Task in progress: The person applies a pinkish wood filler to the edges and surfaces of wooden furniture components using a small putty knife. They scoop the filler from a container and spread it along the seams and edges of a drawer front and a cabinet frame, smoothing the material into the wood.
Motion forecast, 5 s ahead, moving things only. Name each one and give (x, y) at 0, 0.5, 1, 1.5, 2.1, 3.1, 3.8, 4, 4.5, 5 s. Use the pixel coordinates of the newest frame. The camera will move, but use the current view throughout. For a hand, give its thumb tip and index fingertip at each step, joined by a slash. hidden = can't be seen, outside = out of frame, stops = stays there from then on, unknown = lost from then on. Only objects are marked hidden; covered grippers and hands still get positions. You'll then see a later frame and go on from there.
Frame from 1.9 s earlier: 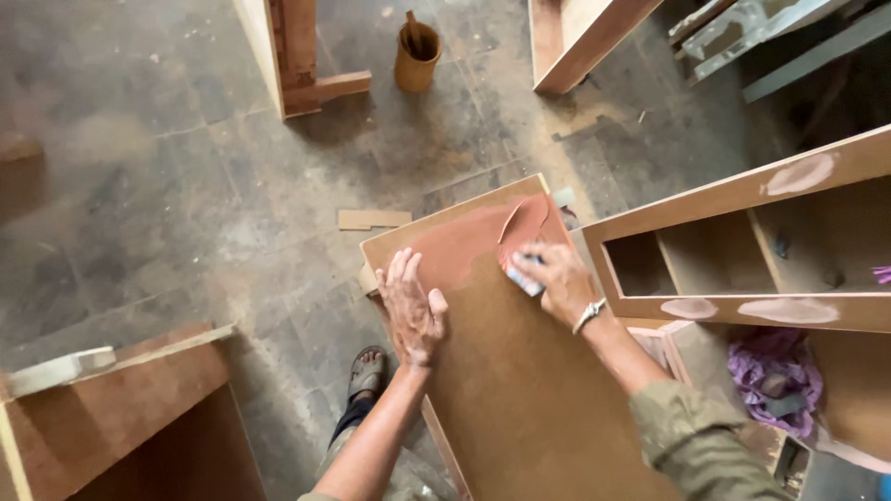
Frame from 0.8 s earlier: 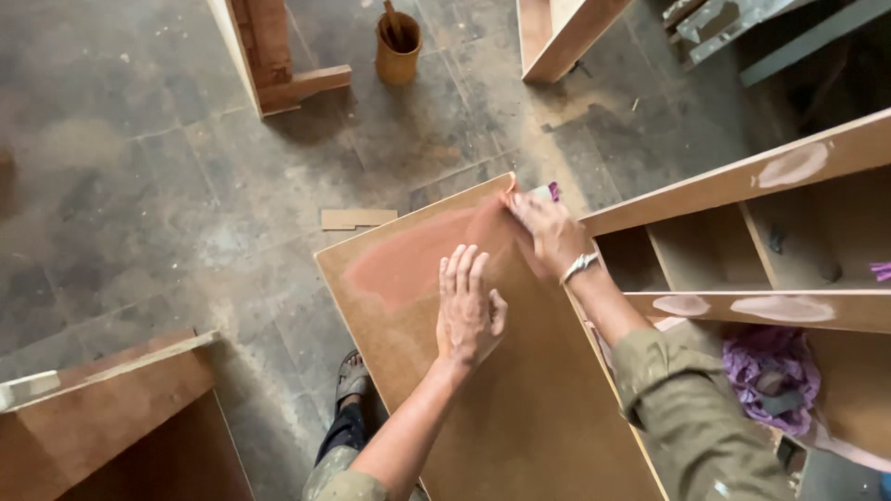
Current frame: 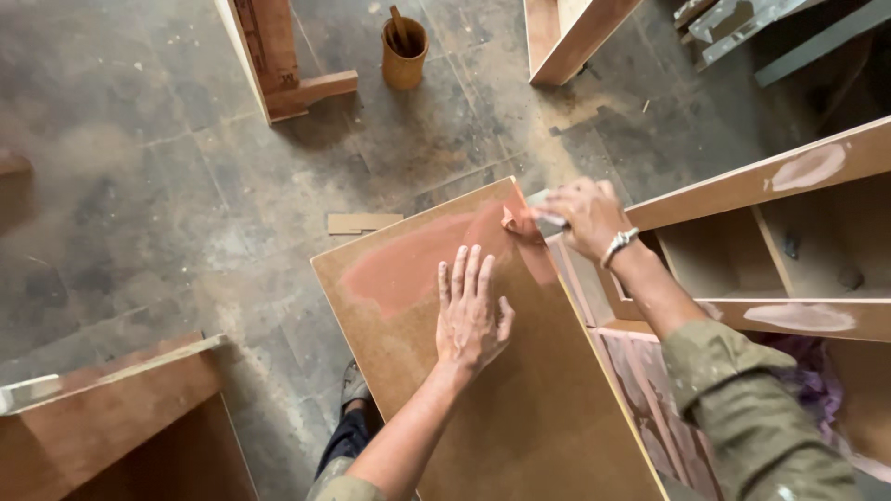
small putty knife: (540, 216) (526, 224) (555, 275) (537, 269) (562, 286) (616, 381) (592, 371) outside (632, 431) (628, 452)
left hand: (501, 302)/(485, 256) (499, 304)/(484, 259) (498, 304)/(482, 261) (497, 305)/(482, 263) (498, 304)/(486, 264) (531, 377)/(532, 340) (565, 434)/(559, 388) (564, 431)/(557, 389) (567, 435)/(565, 395) outside
right hand: (557, 227)/(538, 219) (539, 214)/(519, 209) (566, 271)/(564, 252) (536, 268)/(540, 274) (579, 312)/(564, 285) (623, 383)/(611, 369) (607, 373)/(584, 371) outside/(640, 500) (662, 471)/(642, 429) (636, 455)/(622, 451)

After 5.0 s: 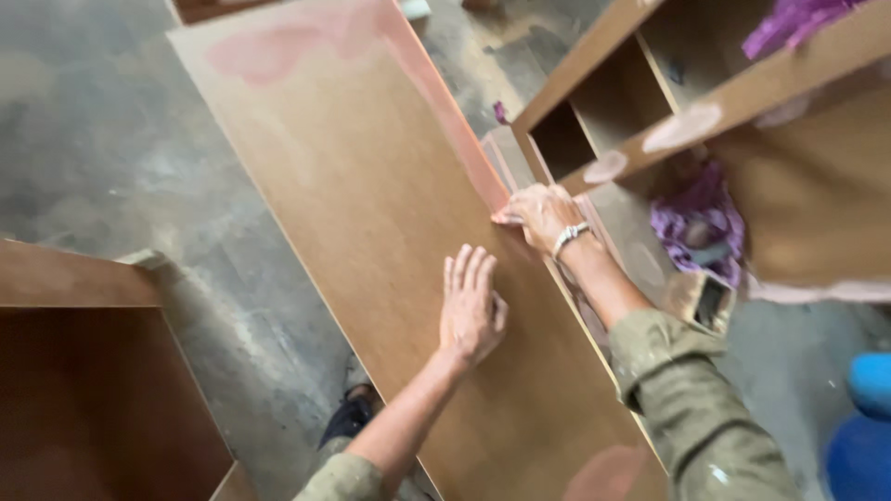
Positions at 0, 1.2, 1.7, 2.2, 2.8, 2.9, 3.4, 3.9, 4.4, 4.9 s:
small putty knife: (507, 218) (595, 330) (576, 334) (598, 344) (616, 398) (655, 467) (644, 422) (630, 439) outside outside
left hand: (493, 300)/(487, 260) (515, 313)/(502, 271) (517, 318)/(508, 279) (564, 418)/(553, 375) (566, 419)/(561, 381) (576, 443)/(573, 404) outside/(627, 475) outside/(636, 489) outside outside
right hand: (514, 219)/(502, 219) (610, 328)/(588, 309) (592, 337)/(577, 338) (614, 360)/(601, 341) (626, 401)/(612, 402) (656, 448)/(640, 447) (661, 439)/(648, 418) (645, 440)/(628, 440) outside outside

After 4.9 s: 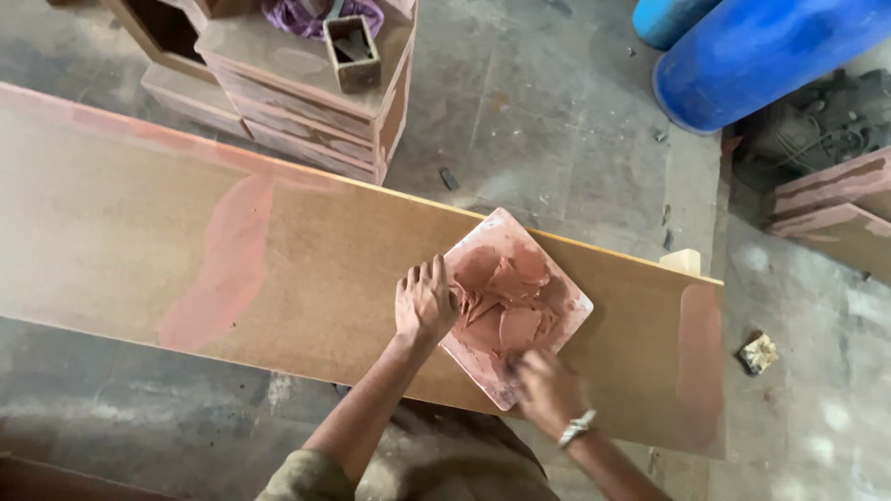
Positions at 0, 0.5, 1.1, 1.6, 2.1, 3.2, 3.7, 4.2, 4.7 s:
small putty knife: (517, 370) (562, 357) (177, 169) (18, 231) (66, 232) (316, 177) (300, 168) (434, 193) (407, 193)
square tray of pink filler: (508, 306) (479, 308) (144, 239) (121, 195) (122, 198) (83, 197) stops
left hand: (450, 288)/(436, 258) (419, 261)/(404, 265) (32, 311)/(44, 305) (34, 267)/(50, 264) (21, 273)/(39, 269) (368, 241)/(324, 217) (373, 245)/(331, 221) (438, 255)/(399, 238) (463, 254)/(422, 236)
right hand: (524, 377)/(523, 366) (574, 349)/(574, 346) (165, 155)/(172, 164) (34, 225)/(21, 227) (82, 219)/(67, 220) (329, 169)/(306, 167) (309, 170)/(301, 171) (442, 189)/(419, 196) (408, 186)/(396, 186)

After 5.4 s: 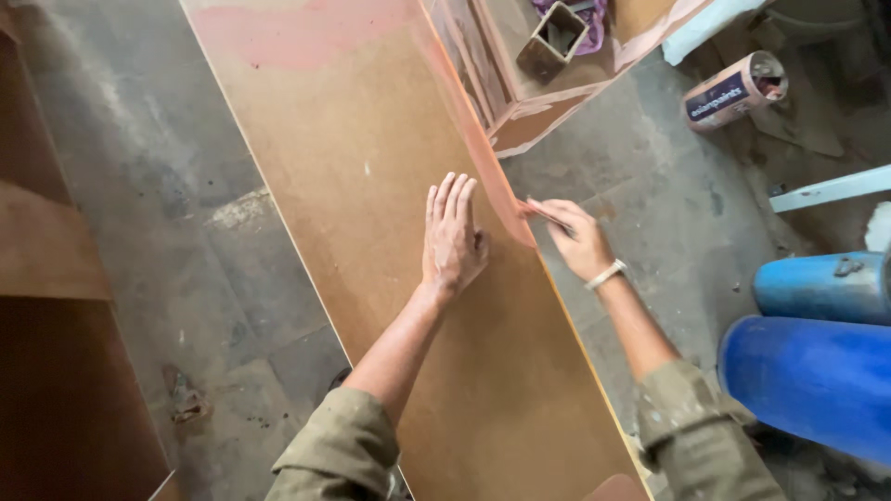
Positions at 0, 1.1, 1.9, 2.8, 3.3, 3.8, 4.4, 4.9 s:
small putty knife: (540, 214) (576, 304) (597, 385) (587, 363) (649, 473) (633, 433) outside outside
left hand: (473, 237)/(466, 185) (519, 340)/(505, 300) (532, 380)/(521, 348) (536, 388)/(529, 363) (540, 404)/(532, 375) (545, 414)/(538, 384) stops
right hand: (551, 226)/(531, 206) (592, 311)/(571, 295) (614, 380)/(594, 389) (592, 365)/(579, 357) (653, 474)/(636, 465) (648, 433)/(625, 425) outside outside/(658, 492)

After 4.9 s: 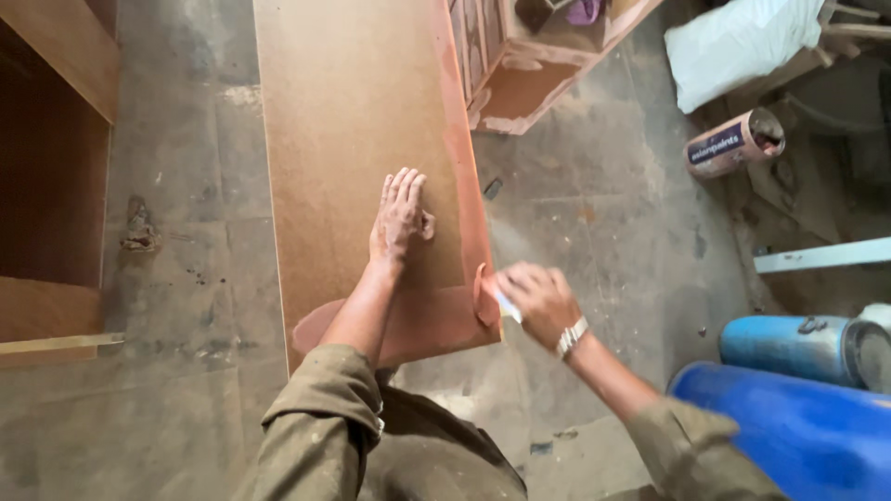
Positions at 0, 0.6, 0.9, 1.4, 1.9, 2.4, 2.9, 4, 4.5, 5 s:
small putty knife: (503, 299) (511, 377) (468, 342) (486, 318) (414, 404) (350, 299) (291, 19) outside outside outside
left hand: (420, 213)/(419, 176) (425, 222)/(427, 183) (421, 242)/(428, 202) (422, 254)/(438, 218) (419, 260)/(436, 224) (321, 177)/(340, 143) outside outside outside outside
right hand: (514, 298)/(494, 281) (527, 387)/(507, 362) (472, 365)/(471, 335) (480, 334)/(483, 314) (409, 409)/(404, 390) (358, 303)/(365, 291) (286, 24)/(299, 14) outside outside outside

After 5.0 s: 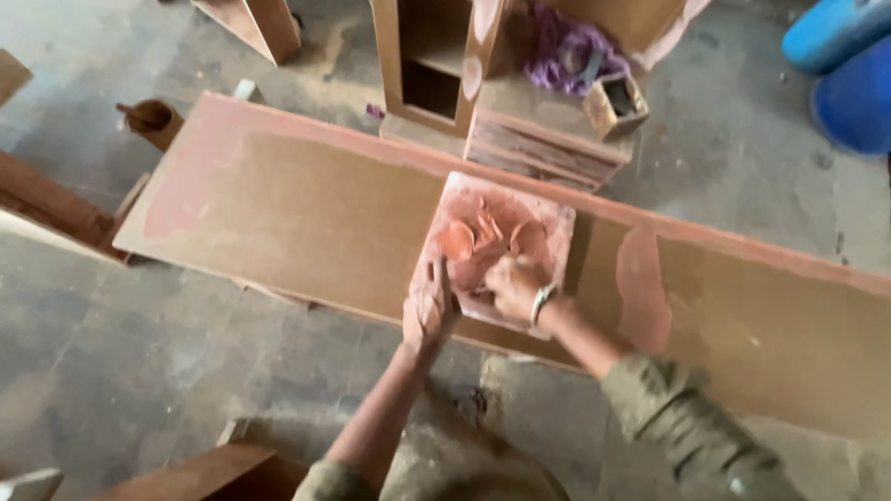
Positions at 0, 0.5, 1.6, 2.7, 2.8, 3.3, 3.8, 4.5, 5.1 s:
small putty knife: (486, 288) (506, 268) (565, 388) (597, 384) (596, 388) (580, 374) (585, 370) (557, 372) (553, 365)
square tray of pink filler: (496, 252) (493, 266) (567, 309) stops
left hand: (446, 291)/(440, 254) (451, 300)/(452, 271) (560, 399)/(567, 396) (525, 349)/(527, 339) (522, 350)/(524, 341) (518, 348)/(517, 344) (515, 348)/(511, 346) (512, 336)/(511, 339) (504, 331)/(503, 334)
right hand: (498, 293)/(496, 291) (515, 280)/(507, 270) (556, 390)/(579, 391) (577, 384)/(602, 382) (579, 385)/(608, 390) (575, 376)/(587, 374) (573, 377)/(599, 370) (550, 365)/(565, 375) (549, 368)/(554, 360)

